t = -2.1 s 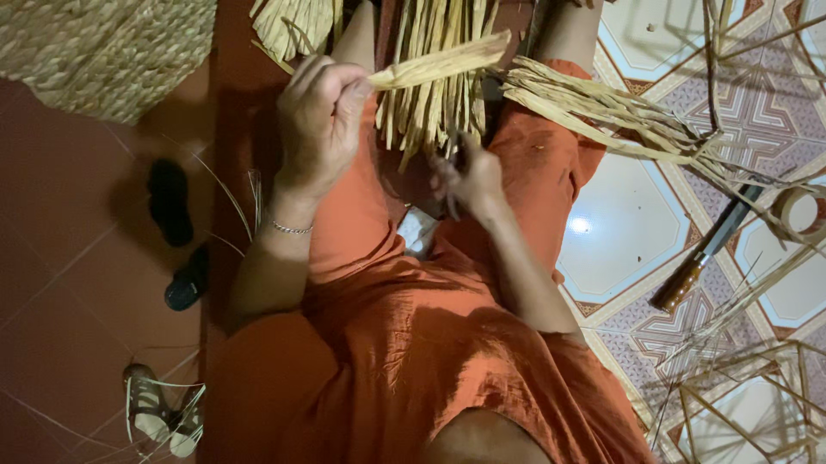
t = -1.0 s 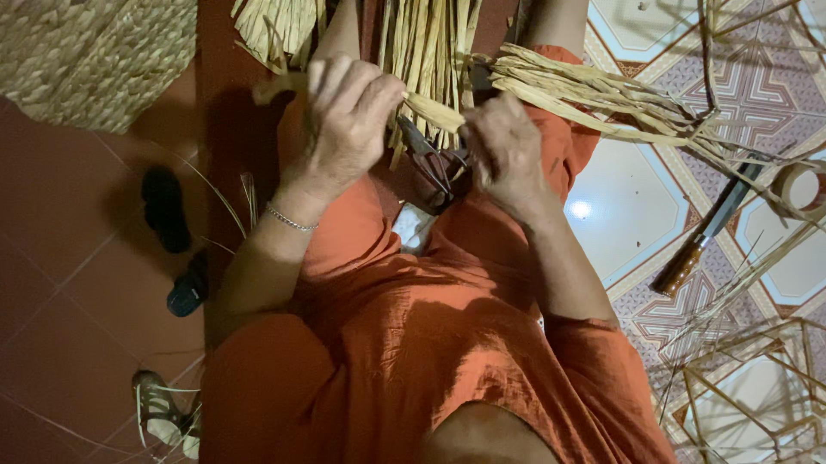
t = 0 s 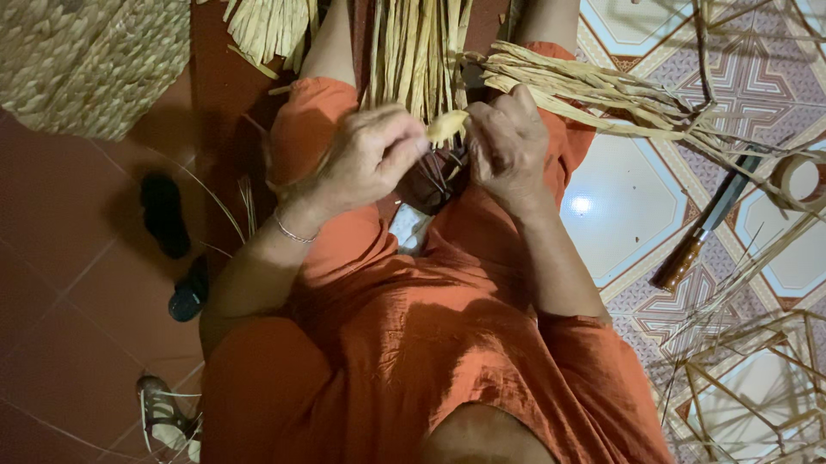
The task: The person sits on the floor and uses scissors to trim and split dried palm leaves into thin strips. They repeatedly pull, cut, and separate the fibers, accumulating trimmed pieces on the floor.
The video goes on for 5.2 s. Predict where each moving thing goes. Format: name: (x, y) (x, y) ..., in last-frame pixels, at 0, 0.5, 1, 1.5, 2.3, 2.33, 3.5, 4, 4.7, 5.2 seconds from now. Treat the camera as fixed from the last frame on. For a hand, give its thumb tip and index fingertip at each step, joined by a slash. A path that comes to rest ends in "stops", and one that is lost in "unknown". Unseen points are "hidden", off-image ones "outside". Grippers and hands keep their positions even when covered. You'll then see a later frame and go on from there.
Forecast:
dried palm leaf strip: (443, 126) (449, 132) (447, 130) (471, 110) (500, 96) (500, 98) (396, 138) (452, 95) (556, 97) hidden
left hand: (423, 140)/(417, 145) (443, 150)/(454, 116) (443, 131)/(443, 123) (456, 125)/(459, 90) (391, 156)/(393, 164) (386, 155)/(388, 162) (309, 22)/(336, 31) (226, 11)/(245, 3) (507, 78)/(497, 68) (375, 77)/(375, 75)
right hand: (467, 117)/(469, 112) (465, 121)/(465, 108) (460, 130)/(458, 112) (512, 83)/(503, 69) (644, 24)/(626, 35) (656, 24)/(638, 34) (422, 155)/(398, 167) (647, 178)/(647, 171) (569, 121)/(579, 109) (497, 115)/(498, 103)

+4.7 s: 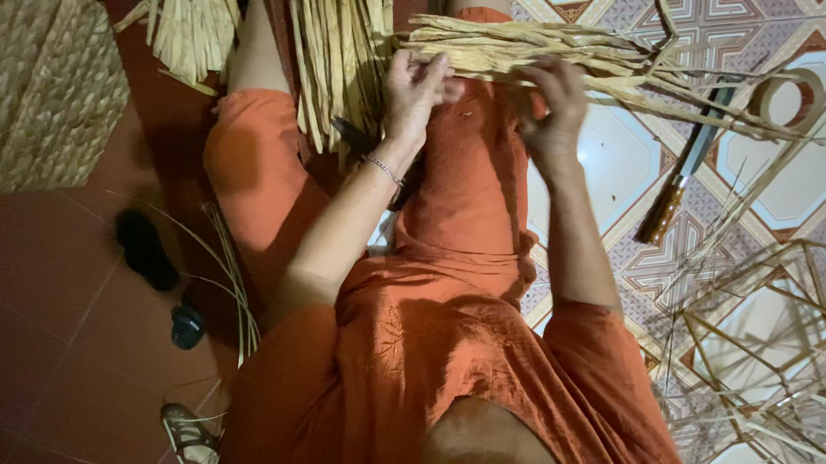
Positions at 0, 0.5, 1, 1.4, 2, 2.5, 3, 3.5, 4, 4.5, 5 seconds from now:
dried palm leaf strip: hidden hidden hidden hidden (293, 66) (278, 98) (305, 87) (298, 111) (299, 111) (348, 100) (356, 112)
left hand: (443, 54)/(433, 45) (310, 77)/(310, 75) (338, 96)/(337, 93) (347, 95)/(346, 91) (240, 47)/(252, 51) (216, 71)/(228, 82) (317, 88)/(331, 84) (252, 70)/(276, 66) (242, 38)/(264, 33) (335, 111)/(339, 105) (336, 105)/(330, 101)
right hand: (516, 88)/(521, 74) (442, 94)/(439, 81) (410, 74)/(403, 39) (377, 54)/(379, 51) (375, 99)/(373, 62) (364, 124)/(357, 119) (370, 120)/(367, 129) (364, 163)/(366, 180) (370, 192)/(366, 201) (391, 74)/(364, 53) (399, 117)/(398, 120)

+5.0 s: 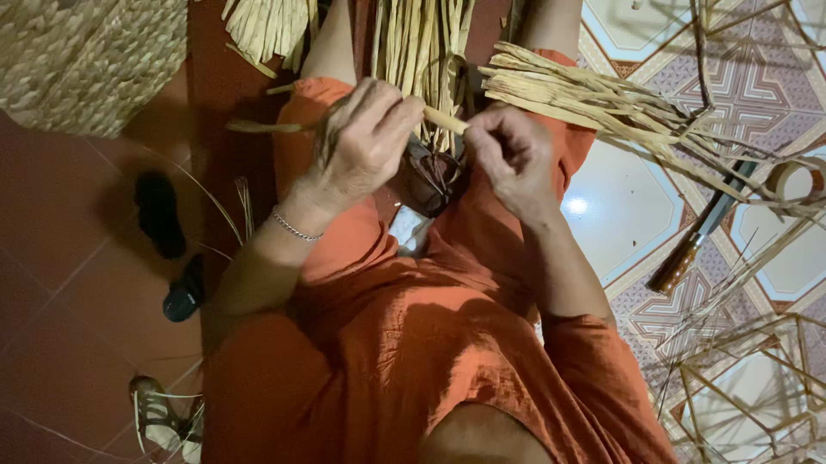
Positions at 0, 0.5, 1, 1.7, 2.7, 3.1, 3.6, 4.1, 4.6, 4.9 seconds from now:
dried palm leaf strip: (436, 117) (439, 124) (453, 141) (455, 133) (498, 132) (541, 123) (568, 123) (602, 121) (577, 121) hidden
left hand: (420, 108)/(416, 103) (426, 119)/(423, 106) (453, 152)/(455, 133) (447, 126)/(447, 123) (449, 166)/(447, 175) (435, 184)/(435, 189) (422, 179)/(430, 186) (439, 122)/(436, 125) (492, 75)/(477, 55) (413, 49)/(407, 56)
right hand: (474, 130)/(473, 132) (468, 129)/(467, 128) (463, 133)/(469, 133) (460, 129)/(470, 131) (562, 86)/(526, 92) (668, 60)/(620, 71) (749, 60)/(722, 70) unknown

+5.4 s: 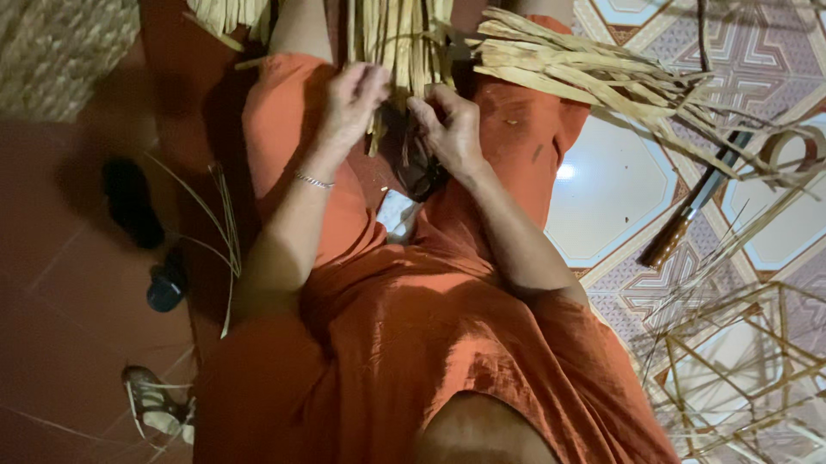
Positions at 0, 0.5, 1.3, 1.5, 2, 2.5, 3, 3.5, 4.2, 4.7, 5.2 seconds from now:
black metal scissors: (418, 161) (418, 161) (418, 161) (418, 161) (418, 161) (418, 161) (418, 161) (418, 161) (411, 132) (405, 136) (448, 133)
dried palm leaf strip: hidden (401, 94) (397, 205) (385, 150) (408, 140) (406, 98) (389, 98) (400, 86) (323, 133) (312, 185) (377, 161)
left hand: (384, 71)/(387, 82) (393, 109)/(401, 116) (341, 298)/(344, 297) (320, 200)/(340, 188) (370, 62)/(382, 51) (377, 59)/(376, 33) (376, 44)/(364, 61) (398, 87)/(407, 91) (230, 56)/(250, 61) (282, 87)/(277, 82) (370, 103)/(375, 94)
right hand: (412, 101)/(420, 104) (430, 86)/(401, 92) (412, 117)/(381, 129) (381, 170)/(356, 183) (424, 185)/(403, 190) (420, 115)/(415, 104) (420, 135)/(402, 161) (414, 111)/(397, 123) (425, 153)/(435, 134) (429, 162)/(428, 135) (440, 162)/(448, 124)

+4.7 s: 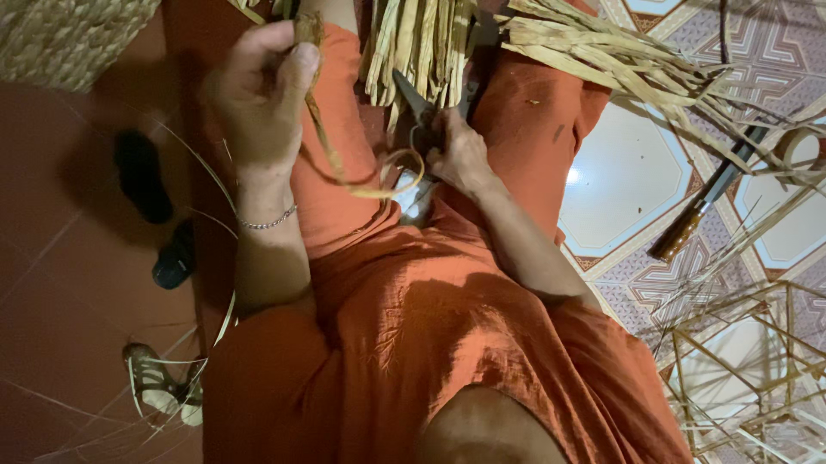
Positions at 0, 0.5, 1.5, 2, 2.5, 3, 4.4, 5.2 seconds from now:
black metal scissors: (422, 116) (473, 111) (468, 140) (475, 118) (422, 129) (425, 138) stops
dried palm leaf strip: (333, 157) (401, 135) (418, 161) (407, 118) (378, 98) (324, 75) (612, 60) hidden
left hand: (307, 49)/(302, 43) (398, 72)/(404, 62) (437, 89)/(434, 94) (375, 67)/(377, 66) (255, 47)/(225, 40) outside (510, 7)/(499, 5) (379, 49)/(367, 47)
right hand: (445, 144)/(445, 116) (464, 141)/(473, 102) (436, 174)/(469, 97) (454, 126)/(463, 107) (419, 153)/(438, 118) (430, 167)/(400, 165) unknown

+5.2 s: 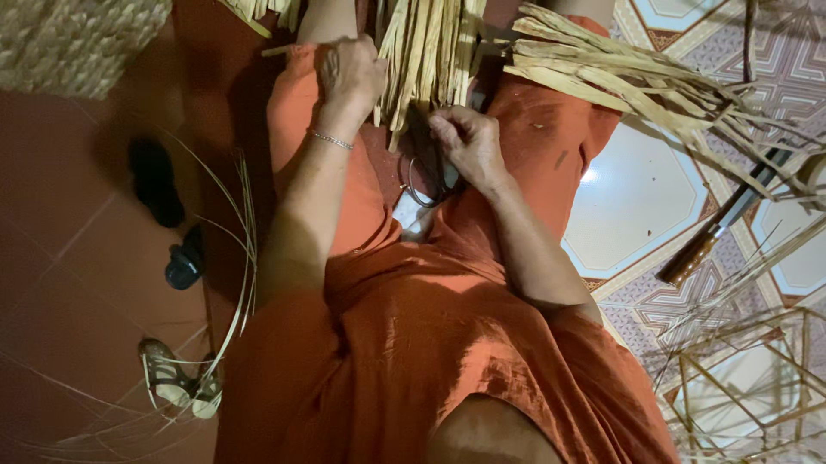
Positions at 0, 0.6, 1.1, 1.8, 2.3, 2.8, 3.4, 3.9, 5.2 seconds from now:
black metal scissors: (421, 155) (421, 155) (421, 155) (432, 144) (482, 143) (476, 150) (472, 147) (462, 124) (446, 105)
dried palm leaf strip: hidden (435, 80) (410, 43) (400, 9) (438, 90) (444, 126) (434, 137) (376, 84) (598, 91)
left hand: (382, 62)/(371, 60) (432, 71)/(424, 53) (350, 46)/(363, 51) (372, 31)/(372, 24) (438, 74)/(440, 62) (454, 96)/(458, 89) (452, 101)/(451, 104) (351, 36)/(357, 29) (496, 150)/(482, 174)
right hand: (436, 118)/(436, 122) (454, 118)/(447, 127) (439, 134)/(447, 130) (440, 166)/(446, 141) (465, 173)/(482, 101) (444, 180)/(485, 94) (440, 178)/(476, 100) (454, 135)/(465, 100) (711, 13)/(686, 28)

